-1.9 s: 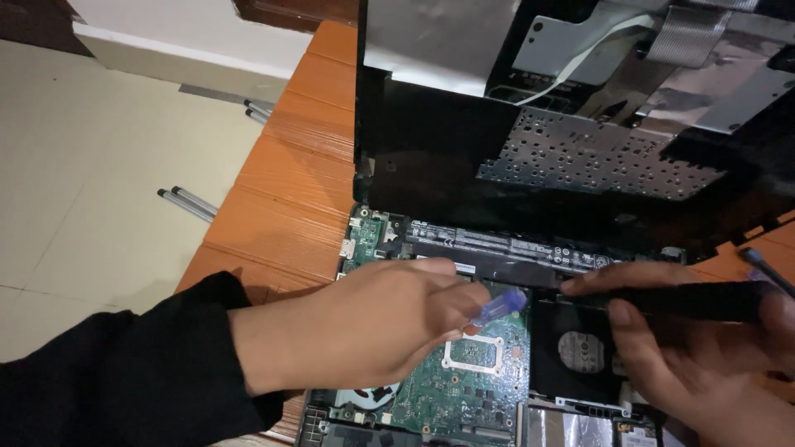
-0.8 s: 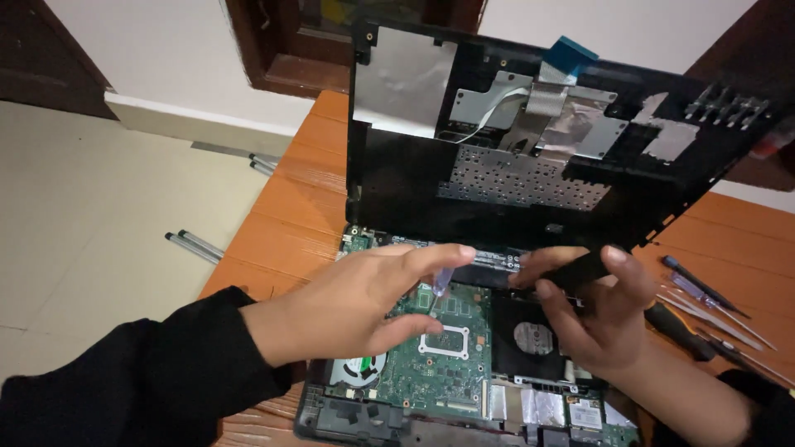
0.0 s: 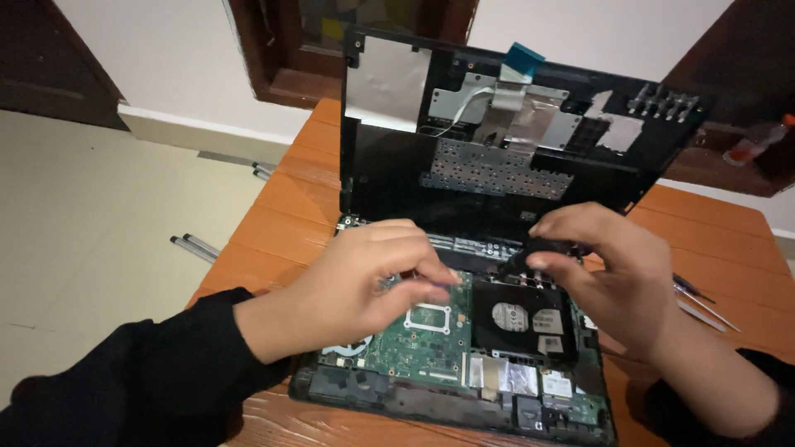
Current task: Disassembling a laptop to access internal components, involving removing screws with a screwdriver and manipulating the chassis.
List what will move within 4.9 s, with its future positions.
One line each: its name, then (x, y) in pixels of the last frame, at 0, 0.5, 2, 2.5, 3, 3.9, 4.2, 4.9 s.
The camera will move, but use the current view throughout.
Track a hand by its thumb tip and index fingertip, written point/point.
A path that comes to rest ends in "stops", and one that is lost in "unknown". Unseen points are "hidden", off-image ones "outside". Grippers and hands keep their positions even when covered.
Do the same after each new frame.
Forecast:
screwdriver with translucent purple handle: (426, 286) (423, 265) (415, 258) (414, 270) (414, 267) (412, 257) (407, 254) (415, 265)
screwdriver with thick black handle: (527, 257) (552, 251) (547, 256) (545, 256) (540, 256) (535, 256) (534, 248) (540, 245)
left hand: (445, 288)/(448, 289) (435, 276)/(434, 262) (423, 262)/(432, 249) (434, 288)/(436, 273) (428, 272)/(448, 257) (424, 265)/(435, 238) (402, 242)/(436, 213) (411, 259)/(451, 231)
right hand: (529, 263)/(548, 236) (536, 259)/(561, 241) (521, 267)/(524, 243) (521, 273)/(533, 247) (521, 274)/(516, 229) (526, 245)/(519, 244) (539, 254)/(516, 216) (540, 243)/(518, 209)

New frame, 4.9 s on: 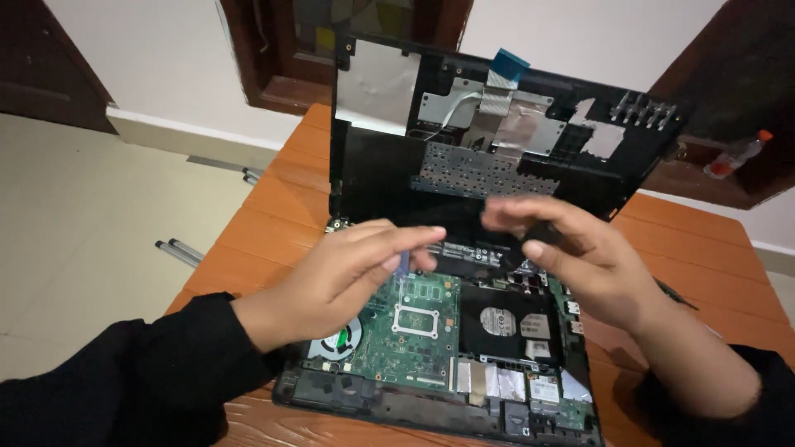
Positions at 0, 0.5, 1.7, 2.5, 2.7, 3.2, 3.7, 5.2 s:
screwdriver with translucent purple handle: (402, 266) (393, 262) (393, 274) (383, 280) (392, 274) (591, 302) (605, 312) (587, 288)
screwdriver with thick black handle: (527, 248) (513, 258) (509, 256) (524, 249) (517, 263) (442, 252) stops
left hand: (398, 259)/(439, 232) (403, 270)/(439, 249) (400, 275)/(435, 258) (414, 301)/(415, 287) (415, 287)/(438, 266) (517, 372)/(528, 323) (476, 387)/(506, 359) (496, 374)/(530, 353)
right hand: (527, 246)/(506, 212) (518, 258)/(495, 216) (504, 267)/(483, 230) (534, 262)/(520, 206) (498, 299)/(528, 246) (580, 315)/(611, 265) (609, 317)/(601, 290) (569, 290)/(586, 280)

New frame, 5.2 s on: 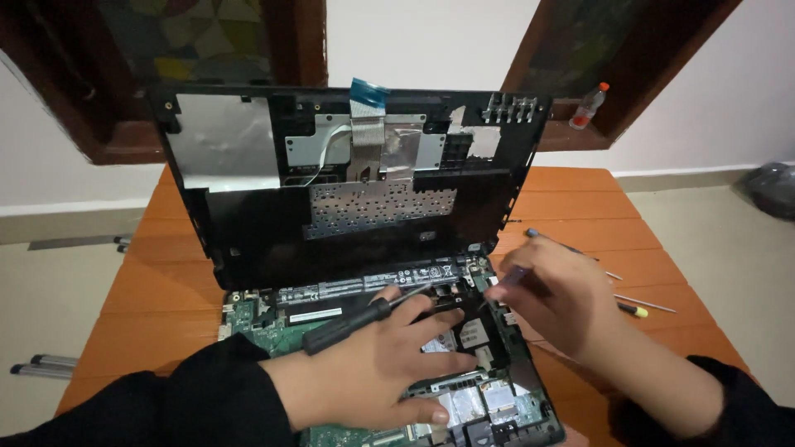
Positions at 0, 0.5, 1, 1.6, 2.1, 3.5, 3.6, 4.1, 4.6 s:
screwdriver with translucent purple handle: (508, 283) (506, 299) (503, 305) (521, 307) (560, 317) (565, 324) (571, 312) (581, 304) (561, 305)
right hand: (494, 289)/(505, 275) (517, 292)/(501, 290) (519, 296)/(509, 294) (551, 297)/(517, 304) (577, 312)/(562, 303) (567, 318)/(555, 314) (570, 313)/(559, 307) (590, 313)/(585, 300) (563, 312)/(565, 297)

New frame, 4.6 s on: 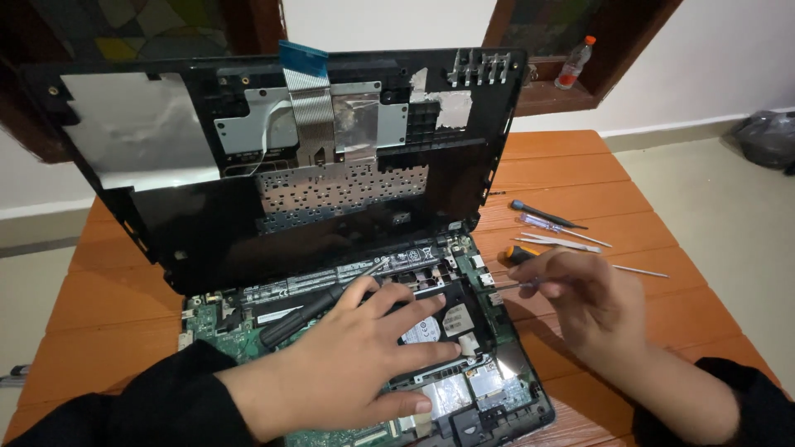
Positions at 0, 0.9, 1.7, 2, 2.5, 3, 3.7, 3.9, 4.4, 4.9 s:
screwdriver with translucent purple handle: (544, 284) (526, 289) (547, 311) (546, 315) (554, 322) (555, 331) (559, 326) (558, 327) (558, 324) (573, 319)
right hand: (546, 291)/(548, 275) (520, 311)/(525, 293) (539, 318)/(534, 303) (544, 318)/(537, 307) (550, 322)/(539, 316) (565, 330)/(547, 321) (561, 323)/(547, 315) (561, 327)/(546, 316) (558, 321)/(542, 319) (576, 322)/(562, 310)

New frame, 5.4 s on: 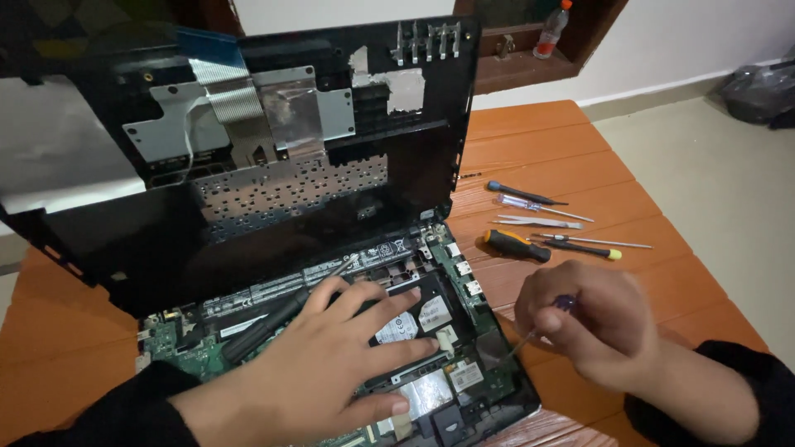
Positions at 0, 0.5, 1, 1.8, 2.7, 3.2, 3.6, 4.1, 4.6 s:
screwdriver with translucent purple handle: (547, 319) (538, 329) (545, 331) (550, 277) (581, 317) (568, 268) (529, 286) (435, 294) (433, 290)
screwdriver with thick black handle: (277, 319) (277, 319) (277, 319) (277, 319) (277, 319) (277, 319) (277, 319) (277, 332) (279, 337)
left hand: (407, 403)/(431, 349) (406, 403)/(430, 349) (406, 403)/(431, 350) (405, 405)/(434, 351) (408, 402)/(434, 351) (407, 406)/(435, 353) (320, 410)/(318, 372) (258, 378)/(235, 332) (267, 340)/(268, 304)
right hand: (546, 311)/(536, 318) (534, 329)/(524, 329) (545, 327)/(532, 327) (548, 261)/(551, 266) (567, 330)/(535, 321) (586, 282)/(546, 264) (514, 303)/(516, 307) (413, 295)/(431, 308) (412, 288)/(435, 303)

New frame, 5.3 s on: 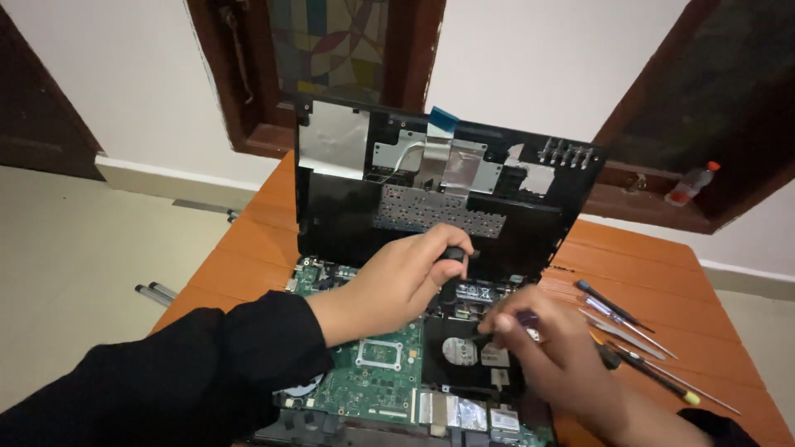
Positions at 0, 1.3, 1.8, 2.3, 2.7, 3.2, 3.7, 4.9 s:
screwdriver with translucent purple handle: (514, 323) (514, 323) (534, 322) (553, 306) (562, 302) (540, 329) (538, 291) (531, 304)
screwdriver with thick black handle: (451, 273) (455, 282) (451, 291) stops
left hand: (456, 267)/(468, 253) (461, 292)/(475, 267) (465, 303)/(467, 280) stops
right hand: (501, 314)/(492, 326) (500, 323)/(499, 324) (521, 319)/(514, 321) (534, 307)/(530, 315) (543, 300)/(540, 309) (524, 327)/(524, 326) (536, 275)/(542, 288) (533, 286)/(537, 299)

